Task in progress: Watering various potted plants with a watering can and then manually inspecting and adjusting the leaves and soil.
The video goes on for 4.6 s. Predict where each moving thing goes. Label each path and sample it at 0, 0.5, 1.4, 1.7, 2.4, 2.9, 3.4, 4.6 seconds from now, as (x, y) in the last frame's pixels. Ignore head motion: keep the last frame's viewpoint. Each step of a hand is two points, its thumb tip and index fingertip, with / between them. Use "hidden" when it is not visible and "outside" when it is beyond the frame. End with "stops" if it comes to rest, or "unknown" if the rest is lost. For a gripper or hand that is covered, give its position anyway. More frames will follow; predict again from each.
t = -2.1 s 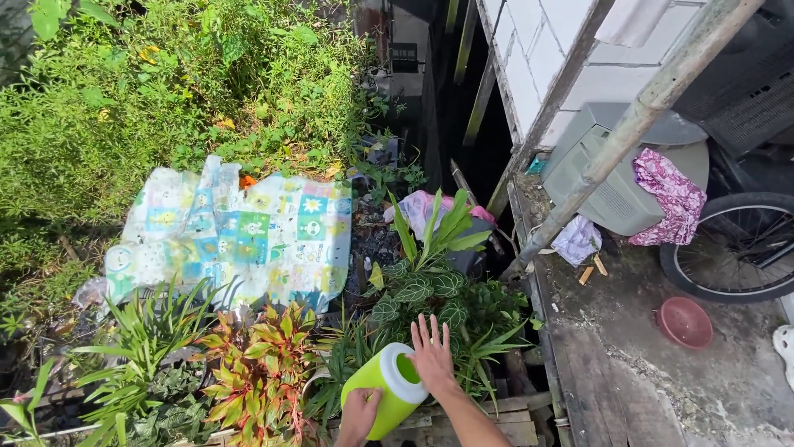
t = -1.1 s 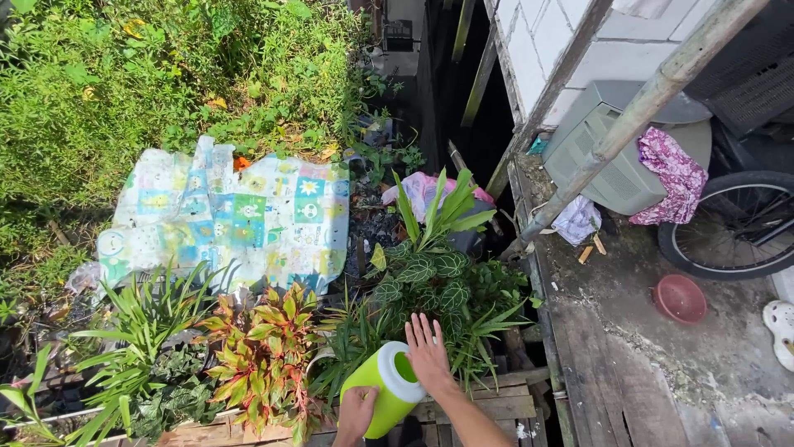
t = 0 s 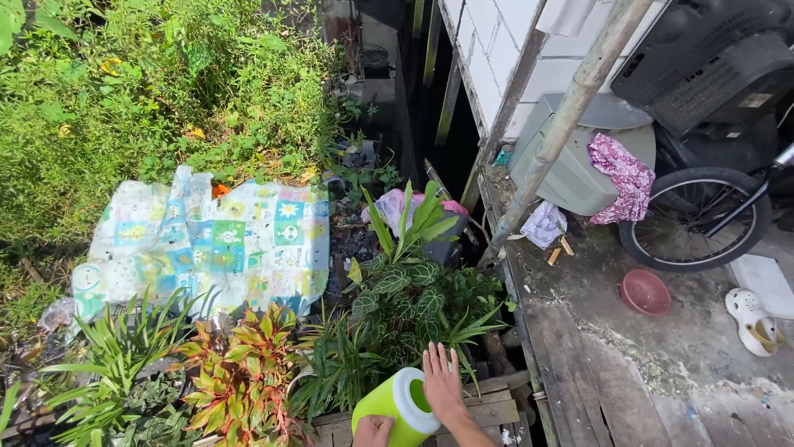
lime green watering can with white top: (397, 410) (413, 424) (406, 414) (406, 408) (406, 415) (406, 411) (406, 410) (418, 419)
left hand: (395, 415)/(377, 430) (407, 423)/(390, 440) (401, 424)/(382, 438) (400, 415)/(383, 429) (401, 422)/(381, 439) (398, 421)/(380, 434) (397, 425)/(382, 435) (406, 428)/(394, 430)
right hand: (422, 382)/(425, 351) (435, 392)/(443, 354) (427, 391)/(437, 352) (427, 392)/(436, 353) (430, 399)/(439, 361) (431, 402)/(432, 367) (432, 406)/(428, 375) (442, 426)/(441, 399)

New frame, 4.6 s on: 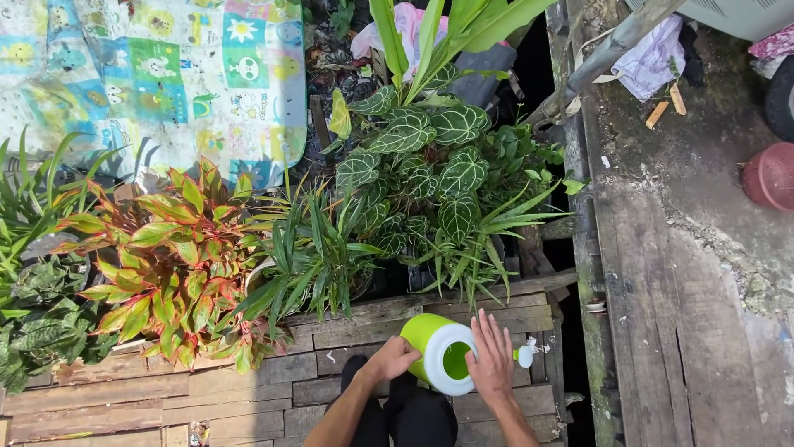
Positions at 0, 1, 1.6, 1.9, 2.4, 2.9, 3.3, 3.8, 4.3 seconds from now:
lime green watering can with white top: (442, 353) (442, 337) (439, 323) (440, 318) (492, 356) stops
left hand: (417, 356)/(400, 360) (419, 332)/(402, 334) (410, 331)/(409, 328) (405, 311)/(414, 304) (403, 310)/(426, 284) (417, 316)/(442, 291) (438, 323)/(469, 304) (460, 335)/(496, 323) (475, 348)/(516, 343)
right hand: (470, 352)/(475, 318) (464, 338)/(467, 305) (465, 326)/(457, 296) (461, 323)/(453, 293) (454, 318)/(448, 291) (463, 326)/(464, 295) (482, 337)/(491, 308) (500, 358)/(519, 332) (514, 380)/(539, 357)

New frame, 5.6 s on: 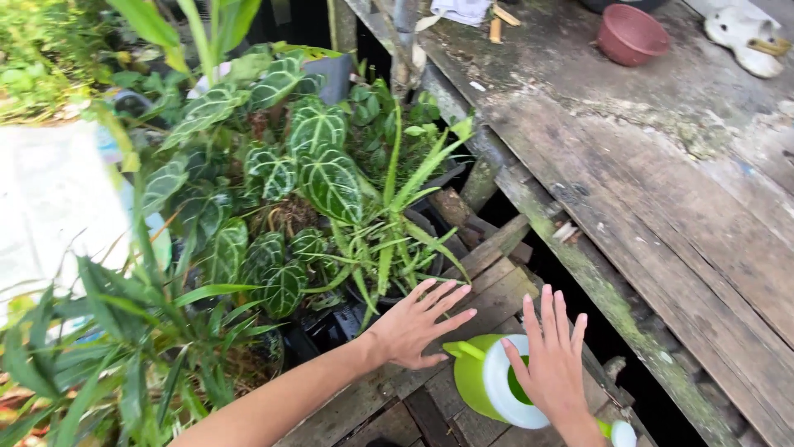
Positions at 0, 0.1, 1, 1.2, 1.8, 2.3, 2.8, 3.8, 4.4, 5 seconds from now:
left hand: (447, 362)/(476, 311) (434, 355)/(458, 301) (264, 360)/(229, 306) (240, 379)/(205, 333) (205, 396)/(189, 355) (222, 413)/(210, 378) (247, 404)/(243, 380) (265, 374)/(271, 369) stops
right hand: (502, 342)/(525, 296) (488, 335)/(507, 289) (321, 335)/(305, 291) (295, 350)/(276, 305) (264, 387)/(240, 354) (267, 380)/(255, 356) (266, 375)/(254, 352) (279, 362)/(269, 344) (279, 354)/(269, 343) (277, 355)/(273, 349)

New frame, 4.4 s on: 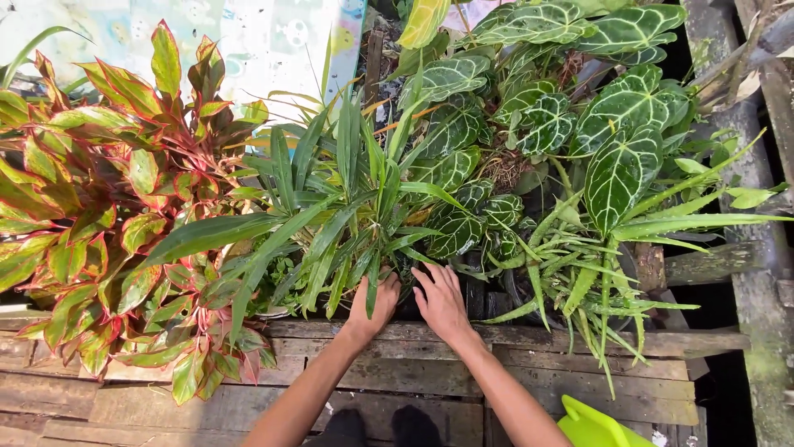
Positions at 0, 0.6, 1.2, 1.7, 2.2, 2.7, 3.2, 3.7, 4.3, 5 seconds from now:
right hand: (415, 288)/(412, 272) (412, 287)/(411, 279) (413, 289)/(412, 280) (412, 290)/(411, 280) (410, 284)/(412, 277) stops

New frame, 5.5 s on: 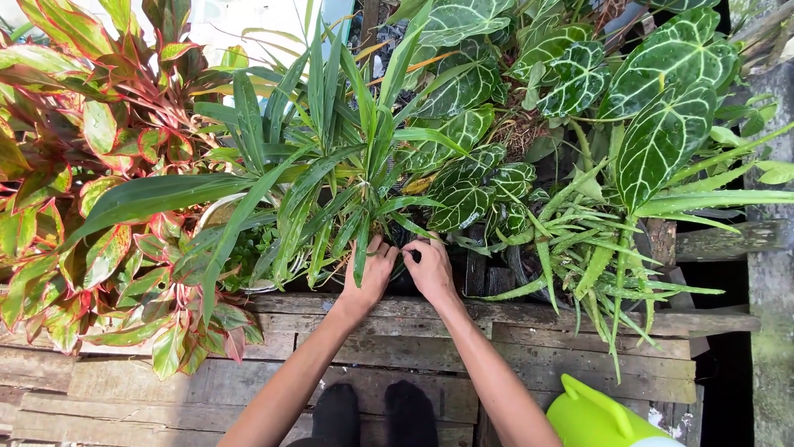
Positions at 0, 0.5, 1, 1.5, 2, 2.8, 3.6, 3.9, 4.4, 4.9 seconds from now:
left hand: (387, 263)/(392, 257) (386, 268)/(396, 253) (387, 263)/(391, 257) (381, 268)/(384, 265) (386, 268)/(386, 263) (403, 264)/(396, 262) (397, 268)/(407, 233) (391, 265)/(402, 232) (391, 266)/(403, 247) (392, 264)/(401, 253)
right hand: (405, 254)/(405, 251) (399, 257)/(405, 253) (400, 255)/(406, 253) (403, 257)/(408, 258) (407, 250)/(411, 251) (426, 239)/(419, 229) (419, 241)/(413, 253) (426, 243)/(421, 252) (423, 241)/(424, 246) (427, 239)/(449, 219)

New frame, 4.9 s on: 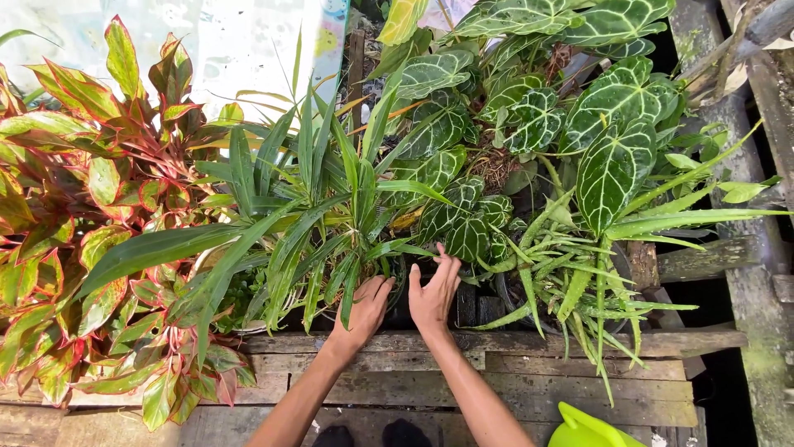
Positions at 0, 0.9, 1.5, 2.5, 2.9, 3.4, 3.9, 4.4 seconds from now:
left hand: (384, 297)/(392, 285) (383, 296)/(387, 291) (377, 298)/(380, 296) (376, 297)/(378, 295) (390, 298)/(387, 296) stops
right hand: (415, 270)/(434, 249) (397, 282)/(397, 279) (395, 291)/(402, 290) (396, 279)/(404, 280) (402, 269)/(407, 272) (414, 285)/(408, 276) (397, 290)/(398, 280) (398, 285)/(401, 284)

